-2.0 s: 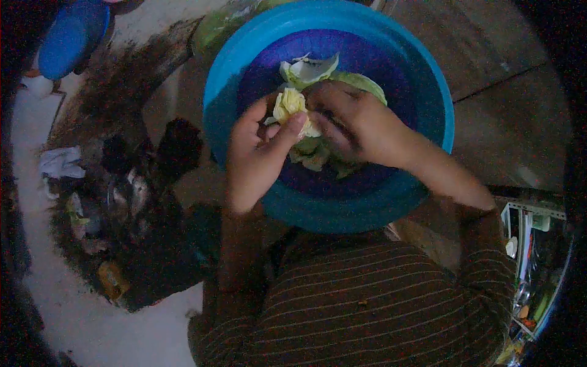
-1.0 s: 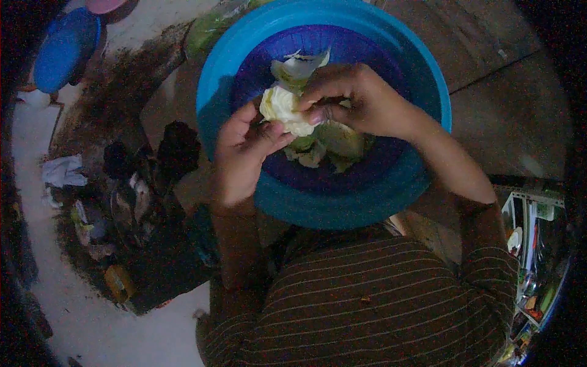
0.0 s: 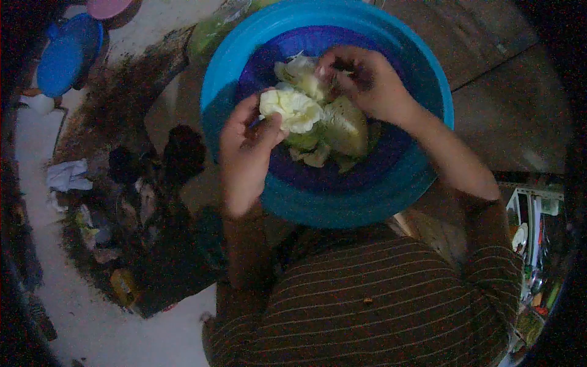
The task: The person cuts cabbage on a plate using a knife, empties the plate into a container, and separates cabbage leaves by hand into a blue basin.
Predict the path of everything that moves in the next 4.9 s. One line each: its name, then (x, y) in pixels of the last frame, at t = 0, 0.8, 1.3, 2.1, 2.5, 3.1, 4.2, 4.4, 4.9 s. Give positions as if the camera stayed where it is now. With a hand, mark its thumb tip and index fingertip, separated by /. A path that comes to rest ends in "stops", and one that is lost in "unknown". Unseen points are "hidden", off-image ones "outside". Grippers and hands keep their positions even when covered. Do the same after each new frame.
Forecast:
small pale cabbage heart: (288, 110) (297, 104) (294, 108) (304, 106) (307, 95) (290, 86) hidden hidden hidden
pale green cabbage wedge: (345, 128) (345, 128) (345, 128) (345, 128) (345, 128) (345, 128) (354, 134) (354, 142) (304, 158)
left hand: (277, 112)/(269, 94) (296, 115)/(284, 95) (284, 110)/(273, 102) (304, 117)/(284, 98) (306, 117)/(282, 81) (298, 89)/(283, 77) (301, 94)/(294, 84) (320, 109)/(300, 91) (257, 176)/(261, 139)
right hand: (324, 86)/(316, 77) (319, 117)/(312, 110) (326, 98)/(323, 80) (323, 115)/(324, 104) (328, 93)/(330, 86) (353, 90)/(334, 72) (367, 134)/(334, 108) (367, 145)/(330, 120) (331, 178)/(290, 137)

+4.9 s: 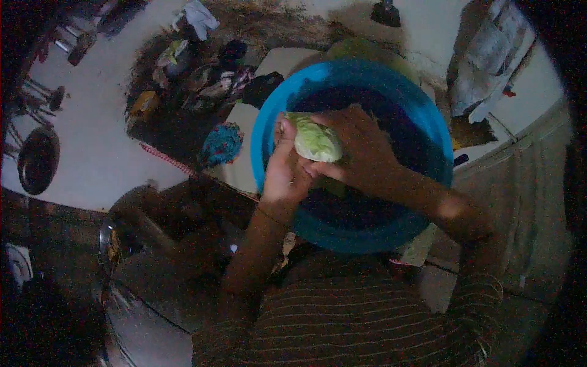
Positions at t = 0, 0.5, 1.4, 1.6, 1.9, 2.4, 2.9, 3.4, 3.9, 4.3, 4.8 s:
pale green cabbage wedge: (315, 139) (292, 156) (297, 160) (295, 156) (319, 165) (295, 147) (300, 131) (300, 118) (283, 153) (292, 159) (280, 166)
left hand: (279, 120)/(304, 111) (252, 149)/(260, 127) (237, 136)/(278, 120) (249, 136)/(279, 123) (284, 159)/(289, 121) (253, 132)/(269, 114) (259, 120)/(282, 112) (278, 112)/(286, 108) (280, 142)/(273, 130) (279, 148)/(285, 135) (261, 177)/(255, 137)
right hand: (319, 167)/(315, 114) (314, 136)/(302, 108) (324, 128)/(322, 117) (343, 90)/(347, 84) (325, 149)/(318, 126) (310, 161)/(304, 125) (310, 147)/(301, 108) (317, 131)/(302, 103) (312, 163)/(300, 131) (317, 158)/(304, 130) (336, 94)/(330, 74)

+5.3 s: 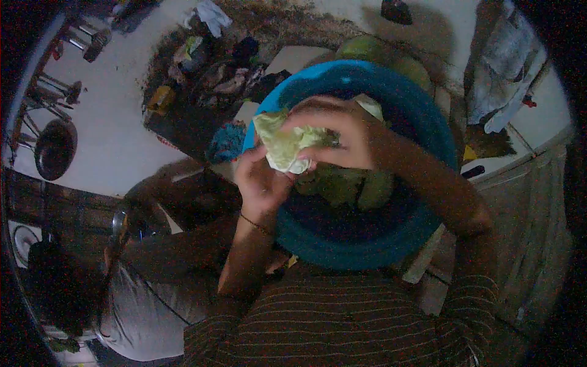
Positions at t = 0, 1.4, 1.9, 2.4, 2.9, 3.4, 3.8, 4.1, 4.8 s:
pale green cabbage wedge: (286, 142) (283, 124) (293, 145) (286, 135) (297, 136) (290, 128) (291, 129) (298, 148) (274, 140)
left hand: (258, 146)/(278, 117) (288, 122)/(284, 110) (287, 165)/(269, 116) (270, 141)/(266, 116) (287, 137)/(279, 115) (287, 131)/(268, 113) (296, 138)/(270, 114) (281, 154)/(276, 110) (258, 133)/(276, 125)
right hand: (306, 155)/(289, 127) (315, 132)/(302, 101) (334, 86)/(323, 66) (303, 166)/(281, 119) (314, 113)/(303, 90) (308, 142)/(289, 106) (310, 124)/(298, 101) (327, 76)/(326, 62) (318, 91)/(326, 69)

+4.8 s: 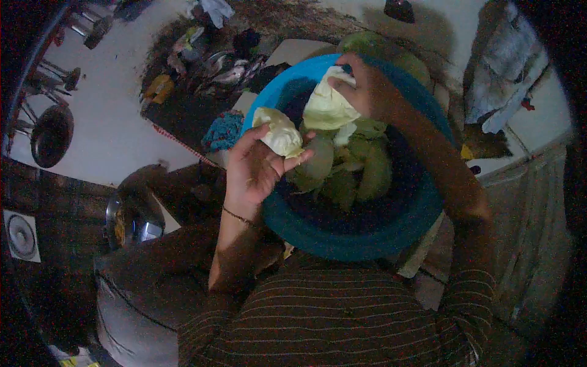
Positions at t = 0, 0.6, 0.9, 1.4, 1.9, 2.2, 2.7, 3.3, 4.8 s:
pale green cabbage wedge: (279, 132) (295, 120) (298, 127) (273, 157) (288, 170) (307, 162) (318, 158) (347, 134) (246, 157)
left hand: (263, 124)/(281, 117) (282, 113)/(301, 108) (295, 131)/(302, 115) (275, 174)/(261, 140) (274, 157)/(289, 148) (299, 158)/(309, 151) (323, 163)/(307, 142) (322, 160)/(329, 146) (234, 135)/(257, 135)
right hand: (326, 85)/(335, 63) (311, 139)/(299, 100) (320, 136)/(303, 106) (306, 148)/(297, 127) (328, 156)/(323, 125) (322, 183)/(316, 149) (336, 169)/(333, 143) (361, 121)/(356, 111) (298, 137)/(292, 126)

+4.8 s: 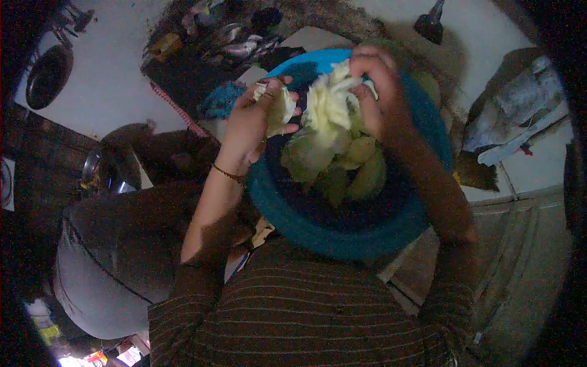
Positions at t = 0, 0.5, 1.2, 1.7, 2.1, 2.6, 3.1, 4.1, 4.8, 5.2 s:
pale green cabbage wedge: (277, 106) (304, 95) (342, 96) (328, 60) (359, 30) (353, 42) (357, 52) (349, 58) (370, 28) (364, 23)
left hand: (273, 76)/(291, 86) (330, 95)/(337, 82) (331, 114)/(341, 98) (310, 43)/(318, 50) (348, 40)/(351, 20) (344, 46)/(335, 25) (351, 69)/(345, 37) (338, 58)/(341, 51) (358, 34)/(351, 31) (350, 29)/(350, 25)
right hand: (348, 87)/(348, 73) (353, 68)/(351, 57) (355, 99)/(358, 86) (338, 74)/(342, 48) (358, 34)/(366, 28) (359, 52)/(363, 38) (357, 66)/(355, 57) (401, 73)/(400, 65) (370, 35)/(375, 35) (374, 32)/(364, 25)

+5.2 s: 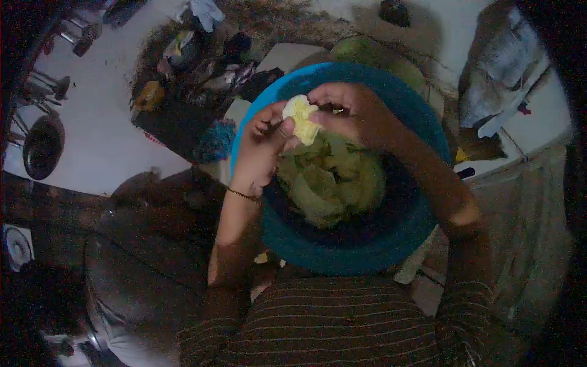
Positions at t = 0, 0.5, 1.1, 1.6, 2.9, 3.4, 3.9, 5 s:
pale green cabbage wedge: (301, 117) (300, 120) (298, 115) (303, 104) (280, 116) (269, 144) (261, 136) hidden
large green cabbage wedge: (366, 183) (366, 183) (366, 183) (366, 183) (366, 183) (342, 160) (341, 146) (264, 152)
left hand: (291, 118)/(294, 105) (290, 118)/(289, 115) (291, 117)/(290, 112) (295, 107)/(290, 99) (279, 120)/(278, 98) (263, 156)/(262, 133) (316, 169)/(315, 113) (281, 164)/(236, 129)
right hand: (314, 119)/(307, 105) (308, 115)/(307, 95) (303, 121)/(301, 105) (311, 99)/(299, 95) (316, 118)/(303, 105) (353, 159)/(329, 147) (331, 138)/(329, 120) (336, 105)/(332, 94)

